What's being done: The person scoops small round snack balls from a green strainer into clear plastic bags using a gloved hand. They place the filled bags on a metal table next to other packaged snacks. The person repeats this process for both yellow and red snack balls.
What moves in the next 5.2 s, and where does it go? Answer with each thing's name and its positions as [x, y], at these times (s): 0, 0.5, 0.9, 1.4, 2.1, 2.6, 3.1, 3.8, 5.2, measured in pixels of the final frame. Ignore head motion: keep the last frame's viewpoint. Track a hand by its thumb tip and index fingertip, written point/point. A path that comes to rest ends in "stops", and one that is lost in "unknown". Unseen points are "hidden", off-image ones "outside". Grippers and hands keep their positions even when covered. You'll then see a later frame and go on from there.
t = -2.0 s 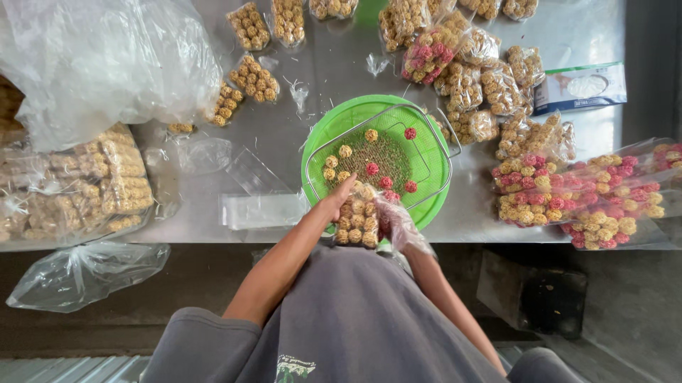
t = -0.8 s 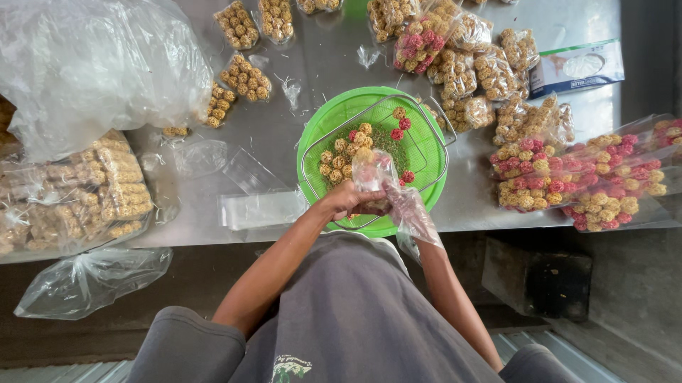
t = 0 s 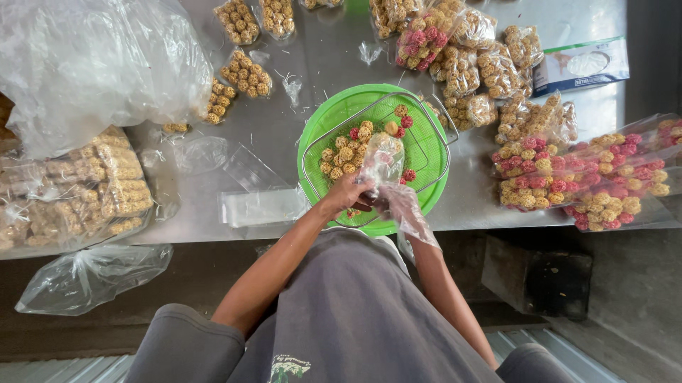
small clear packet of yellow snack balls: [382, 166] [379, 188] [375, 197] [363, 209] [125, 139] hidden hidden hidden hidden
large translucent bag of empty wrappers: [103, 62] [103, 62] [103, 62] [103, 62] [103, 62] [89, 60] [115, 61] [71, 36] [71, 36]
clear plastic bag for mixed red and yellow snack balls: [253, 172] [253, 172] [253, 172] [253, 172] [253, 172] [253, 172] [253, 172] [231, 145] [315, 160]
left hand: [372, 187]/[375, 181] [370, 199]/[365, 188] [364, 206]/[371, 200] [360, 208]/[361, 211] [145, 162]/[147, 161] [83, 104]/[85, 101] [95, 98]/[79, 100] [211, 178]/[207, 153] [295, 145]/[290, 137]
right hand: [384, 186]/[380, 192] [379, 191]/[378, 185] [366, 193]/[363, 192] [371, 188]/[372, 186] [222, 126]/[231, 113] [111, 110]/[101, 108] [254, 165]/[274, 150] [240, 148]/[248, 135] [311, 151]/[311, 147]

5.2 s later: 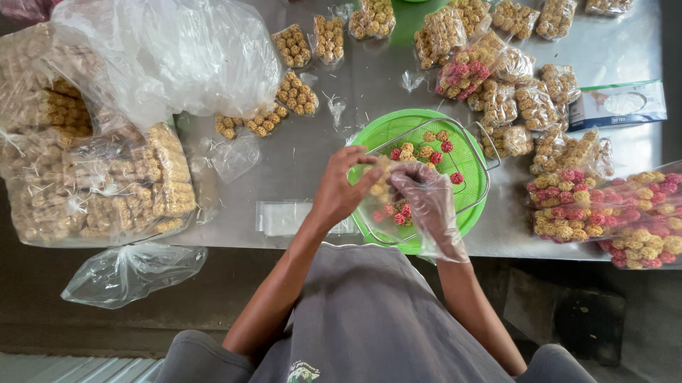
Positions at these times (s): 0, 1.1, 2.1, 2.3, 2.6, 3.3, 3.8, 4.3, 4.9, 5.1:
clear plastic bag for mixed red and yellow snack balls: [382, 186] [412, 178] [418, 171] [416, 187] [391, 197] [382, 186] [379, 184] [371, 186] stops
left hand: [374, 171]/[370, 163] [399, 180]/[409, 174] [409, 202]/[437, 158] [431, 236]/[462, 205] [370, 212]/[377, 166] [370, 213]/[362, 164] [378, 213]/[363, 158] [355, 209]/[348, 161] [367, 214]/[347, 157] [366, 211]/[347, 153]
right hand: [394, 178]/[391, 174] [421, 176]/[413, 176] [415, 198]/[409, 184] [401, 200]/[396, 188] [406, 202]/[396, 189] [408, 187]/[403, 164] [408, 159]/[407, 151] [364, 204]/[361, 175] [391, 177]/[396, 155] [388, 174]/[391, 154]

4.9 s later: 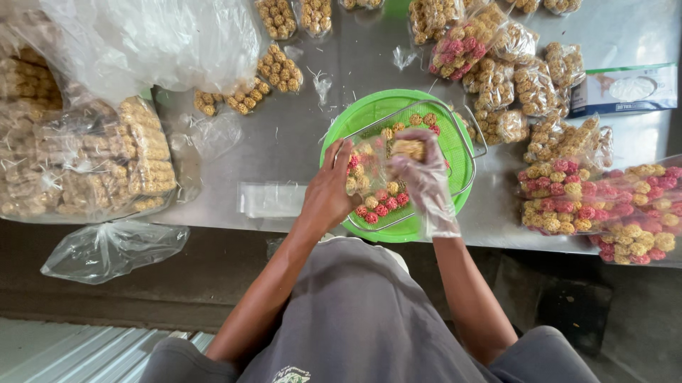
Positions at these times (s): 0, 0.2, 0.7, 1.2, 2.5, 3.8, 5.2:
clear plastic bag for mixed red and yellow snack balls: [368, 168] [367, 168] [367, 166] [370, 170] [372, 159] [374, 160] [394, 164]
left hand: [362, 200]/[345, 138] [362, 197]/[345, 134] [364, 196]/[347, 137] [364, 203]/[351, 141] [368, 190]/[356, 137] [361, 171]/[359, 126] [374, 182]/[377, 134]
right hand: [390, 164]/[397, 139] [386, 160]/[392, 137] [381, 216]/[378, 185] [410, 188]/[407, 156] [393, 171]/[399, 162] [359, 212]/[361, 183] [391, 154]/[410, 122]

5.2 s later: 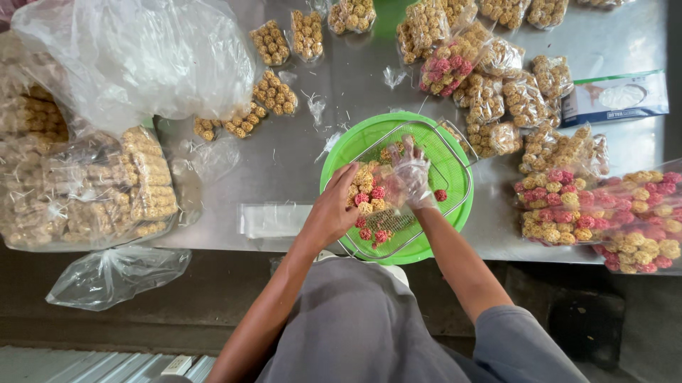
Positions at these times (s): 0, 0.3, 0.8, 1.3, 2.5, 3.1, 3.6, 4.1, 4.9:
clear plastic bag for mixed red and yellow snack balls: [373, 188] [371, 190] [370, 194] [369, 177] [393, 171] [394, 172] [392, 178] [390, 172] [398, 183]
left hand: [354, 207]/[354, 161] [358, 213]/[350, 162] [353, 210]/[352, 163] [350, 203]/[348, 141] [377, 194]/[378, 149] [376, 196]/[377, 151] [382, 203]/[378, 152] [369, 190]/[372, 146] [371, 195]/[391, 153]
right hand: [376, 175]/[392, 142] [396, 163]/[395, 148] [397, 143]/[403, 135] [335, 216]/[335, 208] [411, 188]/[423, 172] [359, 242]/[353, 226] [405, 193]/[412, 162] [390, 196]/[388, 197] [401, 209]/[399, 193]

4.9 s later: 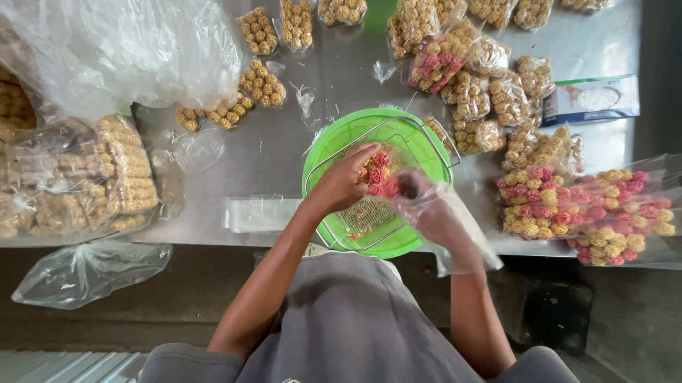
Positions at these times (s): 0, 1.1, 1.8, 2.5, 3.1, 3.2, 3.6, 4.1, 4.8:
clear plastic bag for mixed red and yellow snack balls: [384, 174] [402, 68] [407, 65] stops
small clear packet of yellow snack balls: [262, 84] [262, 84] [262, 84] [284, 118] [366, 184] [365, 189] [371, 177] [381, 188] [405, 204]
small clear packet of yellow snack balls: [230, 110] [230, 110] [222, 124] [223, 141] [231, 145] stops
single yellow snack ball: hidden hidden hidden [295, 134] [289, 147] [288, 149] [285, 158] [326, 192] [326, 192]
left hand: [358, 186]/[377, 144] [261, 213]/[254, 206] [231, 135]/[232, 148] [263, 158]/[260, 164] [311, 176]/[310, 168] [310, 178]/[310, 173] [292, 159]/[284, 158] [376, 201]/[375, 216] [273, 157]/[274, 160]
right hand: [388, 200]/[386, 184] [417, 81]/[425, 79] [303, 105]/[283, 100] [294, 114]/[297, 115] [386, 178]/[389, 180] [378, 179]/[381, 178] [360, 206]/[394, 171] [391, 199]/[390, 203] [427, 214]/[424, 209]

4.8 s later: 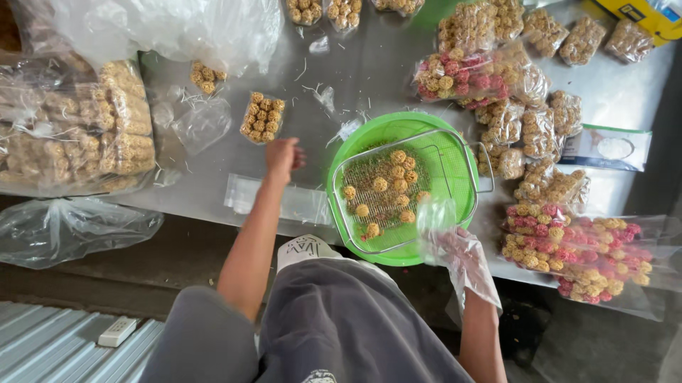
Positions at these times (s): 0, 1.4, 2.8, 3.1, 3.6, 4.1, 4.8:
large translucent bag of empty wrappers: [176, 27] [176, 27] [176, 27] [176, 27] outside [188, 20] [256, 69]
small clear packet of yellow snack balls: [435, 223] [413, 267] [357, 183] [255, 130] hidden hidden hidden
small clear packet of yellow snack balls: [262, 117] [398, 210] [303, 159] [306, 168] [306, 168] [306, 168] hidden
left hand: [299, 141]/[298, 144] [391, 223]/[385, 222] [319, 176]/[314, 165] [259, 141]/[264, 142] [197, 37]/[192, 32] [149, 89]/[146, 79] [236, 126]/[224, 116]
right hand: [453, 238]/[449, 231] [407, 233]/[397, 228] [353, 178]/[350, 173] [279, 147]/[281, 130] [165, 50]/outside [202, 89]/[204, 78] outside

